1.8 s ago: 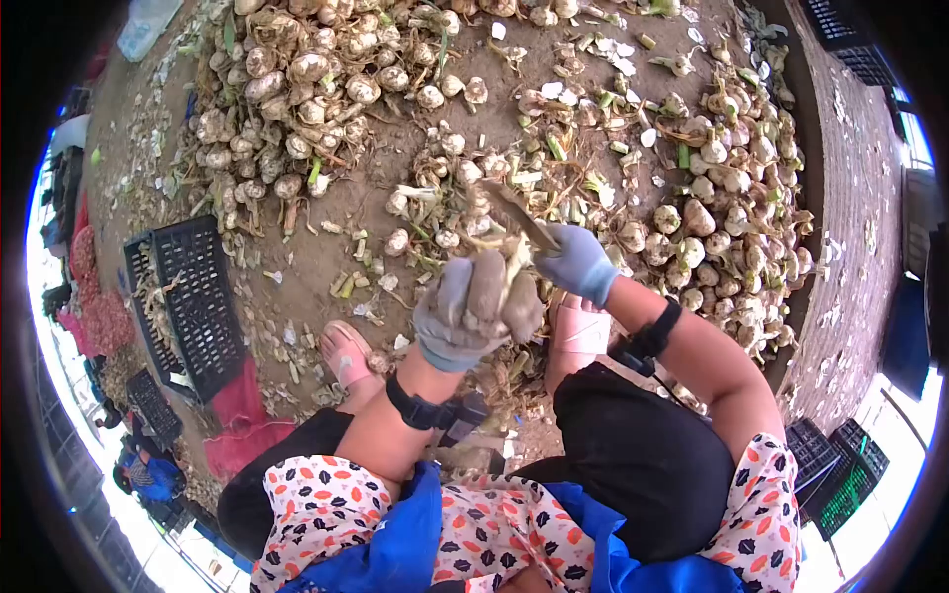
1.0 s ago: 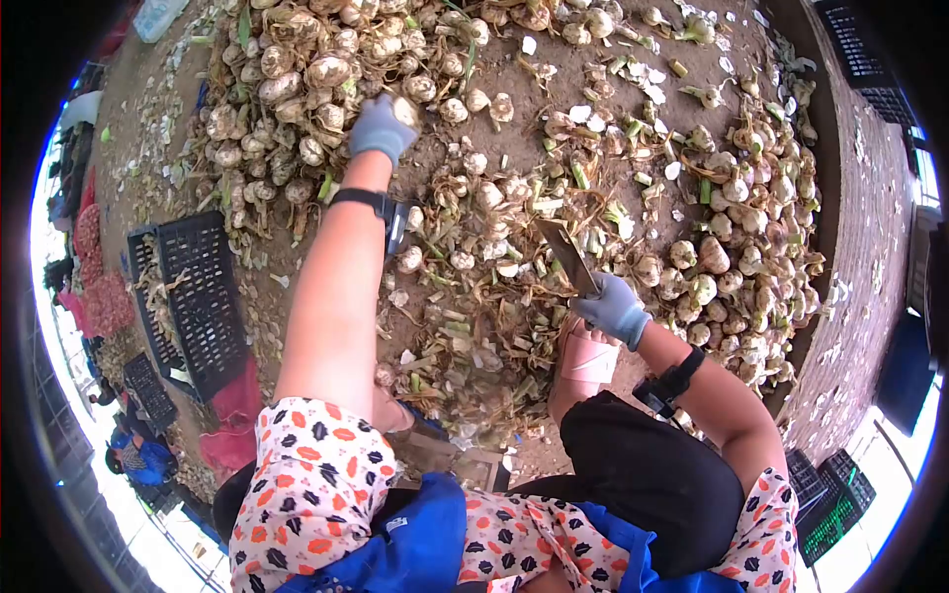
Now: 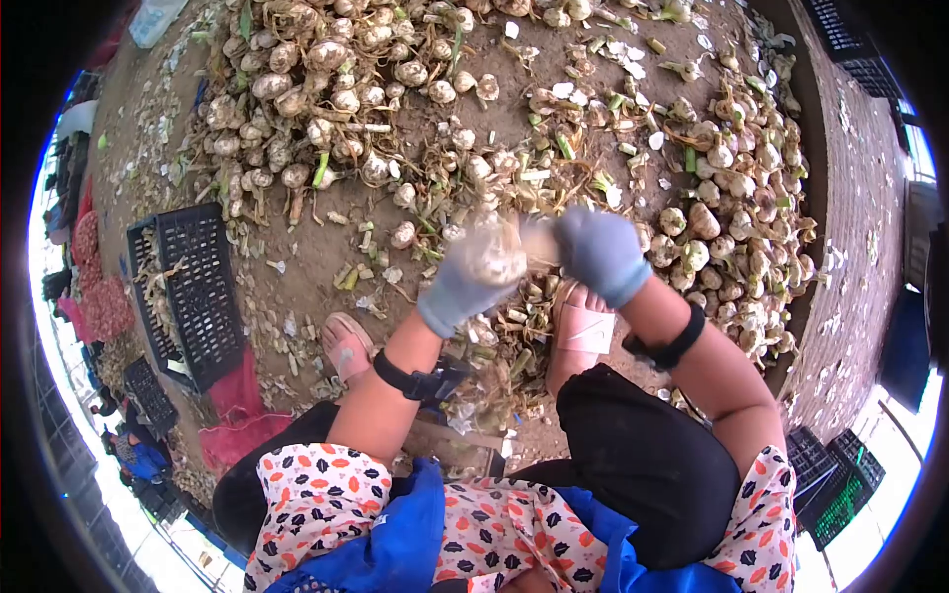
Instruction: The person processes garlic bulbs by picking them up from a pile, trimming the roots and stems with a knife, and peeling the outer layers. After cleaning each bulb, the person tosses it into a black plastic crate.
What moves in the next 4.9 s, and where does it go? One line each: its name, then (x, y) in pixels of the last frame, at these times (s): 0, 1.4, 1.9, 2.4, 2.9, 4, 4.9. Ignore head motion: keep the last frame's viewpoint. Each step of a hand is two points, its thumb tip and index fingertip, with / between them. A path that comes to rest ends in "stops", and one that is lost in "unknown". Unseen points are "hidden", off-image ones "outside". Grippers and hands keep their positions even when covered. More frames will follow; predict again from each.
wide-bladed knife: (540, 242) (565, 222) (568, 212) (523, 250) (584, 182) (515, 226) (559, 235)
garlic bulb: (414, 73) (407, 69) (436, 139) (480, 233) (497, 265) (479, 278) hidden
left hand: (523, 291)/(534, 270) (403, 84)/(427, 60) (450, 141)/(419, 134) (500, 238)/(504, 223) (515, 289)/(506, 255) (478, 319)/(463, 308) (342, 83)/(349, 50)
right hand: (573, 242)/(575, 231) (579, 255)/(578, 239) (582, 249)/(586, 240) (559, 256)/(566, 241) (613, 204)/(619, 204) (534, 257)/(541, 250) (562, 274)/(567, 271)

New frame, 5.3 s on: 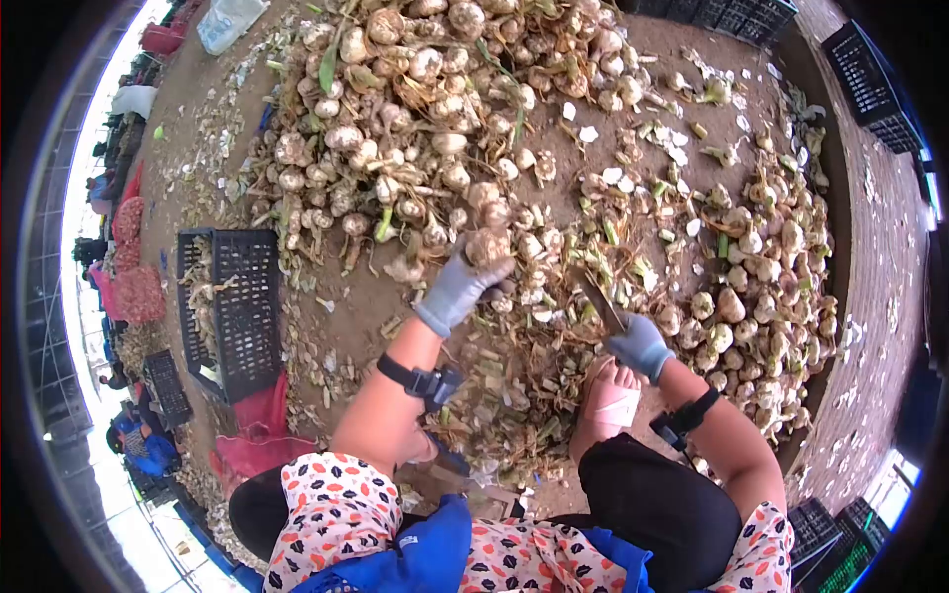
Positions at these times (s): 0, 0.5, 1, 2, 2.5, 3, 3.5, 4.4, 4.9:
wide-bladed knife: (601, 302) (531, 352) (617, 308) (606, 307) (618, 296) (536, 347) (613, 293) (607, 284) (623, 303)
garlic bulb: (488, 248) (544, 317) (542, 355) hidden hidden hidden hidden hidden hidden
garlic bulb: (449, 144) (449, 144) (449, 144) (469, 149) (500, 191) (550, 303) (550, 352) (659, 329) hidden
left hand: (511, 264)/(498, 241) (534, 307)/(567, 310) (551, 373)/(560, 348) (489, 143)/(455, 137) (515, 211)/(502, 188) (549, 297)/(572, 293) (553, 375)/(566, 361) (576, 347)/(611, 304) (517, 198)/(509, 180)
right hand: (605, 340)/(608, 334) (582, 354)/(584, 337) (620, 320)/(630, 317) (609, 342)/(612, 331) (620, 331)/(622, 323) (590, 341)/(592, 322) (622, 329)/(628, 323) (608, 336)/(608, 328) (621, 340)/(623, 334)

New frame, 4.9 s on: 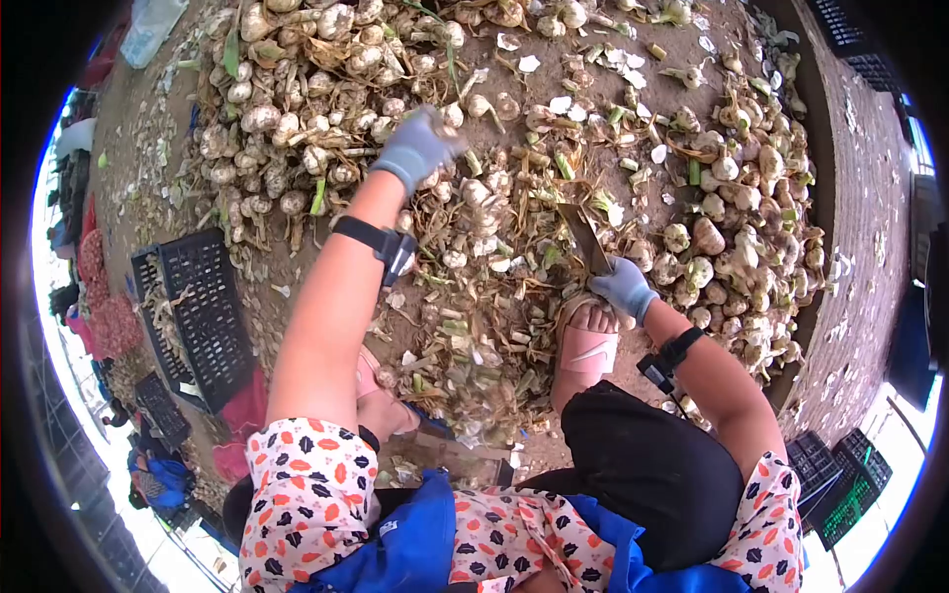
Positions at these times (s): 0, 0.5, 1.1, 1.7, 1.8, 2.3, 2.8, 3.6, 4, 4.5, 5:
garlic bulb with dry husks: hidden hidden (376, 82) (342, 201) (400, 248) (444, 276) (139, 318) hidden hidden hidden hidden
small garlic bulb with stalk: hidden hidden hidden hidden hidden hidden hidden hidden (366, 174) (291, 262) hidden
left hand: (453, 143)/(442, 125) (434, 200)/(447, 176) (381, 99)/(380, 83) (360, 192)/(369, 182) (422, 247)/(419, 230) (458, 283)/(442, 259) (123, 323)/(135, 306) (398, 236)/(381, 221) (375, 183)/(376, 160) (271, 235)/(277, 228) (195, 228)/(177, 219)

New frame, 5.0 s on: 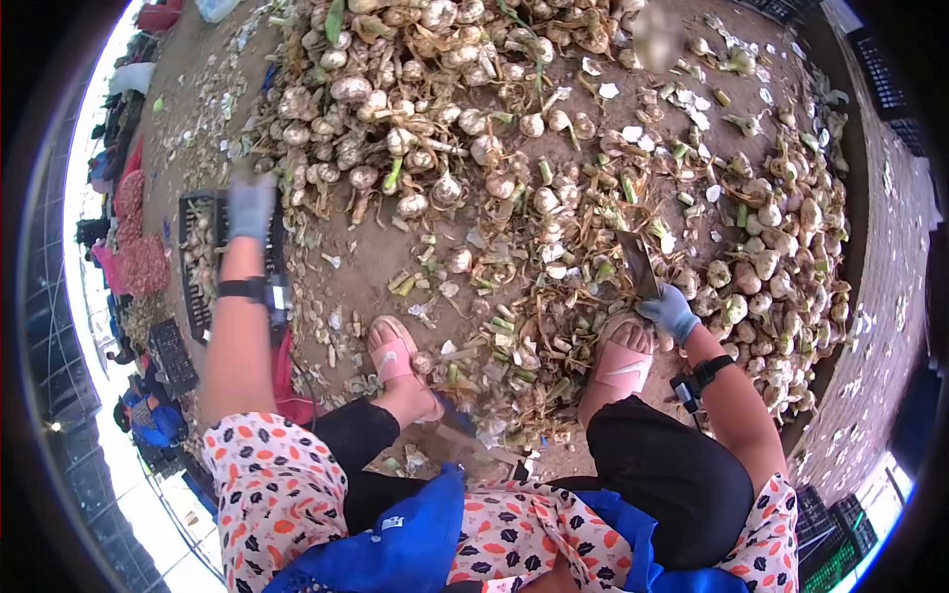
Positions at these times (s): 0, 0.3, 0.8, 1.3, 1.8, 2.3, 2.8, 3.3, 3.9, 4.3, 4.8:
wide-bladed knife: (639, 267) (639, 267) (639, 268) (639, 267) (685, 184) (606, 262) (597, 199) (653, 272) (662, 319) (655, 331) (651, 325)
left hand: (263, 179)/(244, 166) (541, 178)/(553, 148) (493, 181)/(498, 165) (529, 281)/(548, 268) (606, 224)/(628, 200) (523, 353)/(542, 333) (470, 226)/(484, 192) (458, 307)/(463, 281) (404, 266)/(427, 251) (407, 268)/(418, 247) (431, 345)/(432, 328)
right hand: (637, 308)/(637, 295) (637, 307)/(638, 297) (638, 309)/(637, 299) (638, 307)/(638, 298) (660, 214)/(660, 208) (603, 297)/(599, 282) (601, 238)/(600, 222) (640, 316)/(643, 302) (645, 361)/(644, 346) (636, 371)/(638, 351) (634, 365)/(638, 349)

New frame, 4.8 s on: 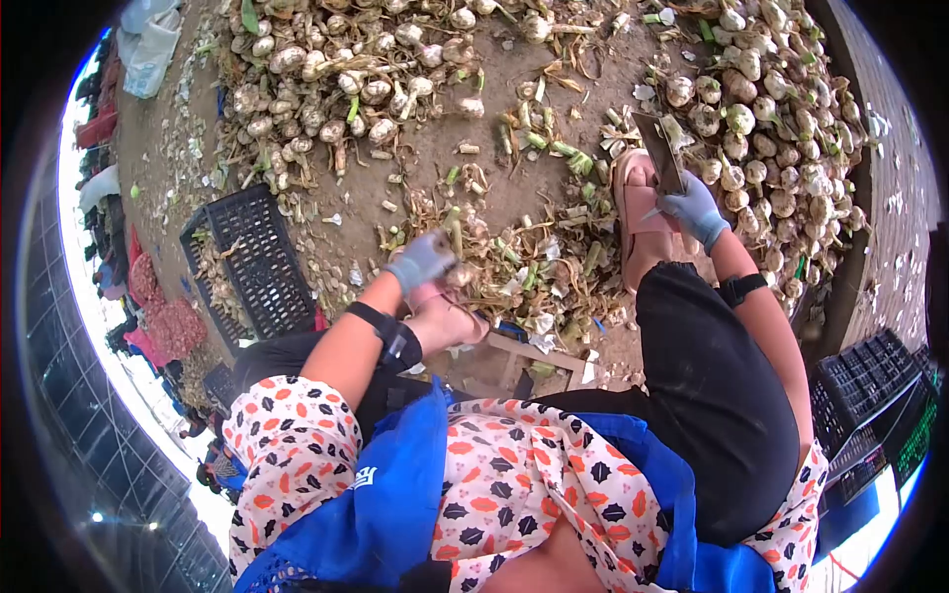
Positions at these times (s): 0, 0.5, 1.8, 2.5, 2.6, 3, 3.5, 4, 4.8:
wide-bladed knife: (660, 154) (659, 154) (694, 180) (695, 360) (695, 364) hidden hidden hidden hidden
left hand: (447, 255)/(444, 240) (450, 173)/(457, 144) (510, 334)/(529, 314) (485, 305)/(501, 271) (459, 373)/(476, 333) outside (292, 463)/(279, 455) (430, 207)/(422, 180) (564, 338)/(578, 328)
right hand: (660, 202)/(657, 185) (659, 198)/(656, 184) (687, 209)/(687, 200) (670, 379)/(671, 374) (669, 382)/(672, 379) (665, 396)/(667, 389) (656, 426)/(661, 419) (682, 376)/(680, 366) (690, 355)/(695, 349)

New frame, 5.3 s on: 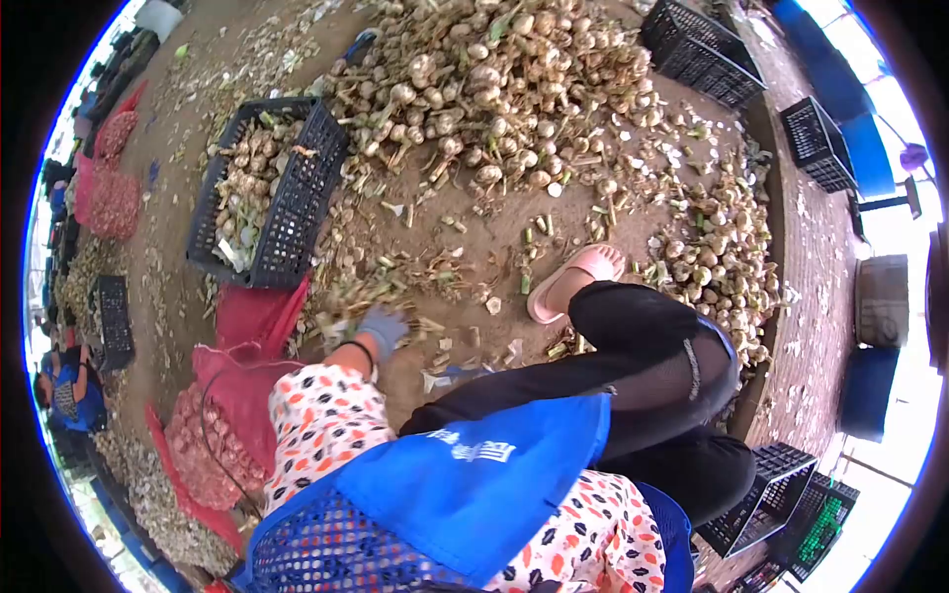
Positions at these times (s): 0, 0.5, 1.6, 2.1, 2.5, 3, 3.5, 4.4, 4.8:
wide-bladed knife: hidden hidden (608, 246) (616, 278) (603, 289) (608, 302) (608, 279) (611, 264) (643, 186)
garlic bulb: hidden hidden hidden hidden hidden hidden hidden (585, 162) (611, 192)
left hand: (398, 344)/(412, 329) (472, 225)/(474, 199) (516, 17)/outside (538, 44)/(525, 21) (554, 162)/(544, 132) (552, 100)/(554, 90) (549, 120)/(551, 97) (584, 172)/(584, 148) (594, 203)/(608, 173)
right hand: (683, 429)/(688, 426) (774, 419)/(778, 420) (601, 280)/(603, 281) (604, 309)/(605, 305) (588, 322)/(591, 323) (589, 329)/(590, 327) (592, 305)/(592, 308) (596, 291)/(596, 292) (626, 195)/(617, 190)

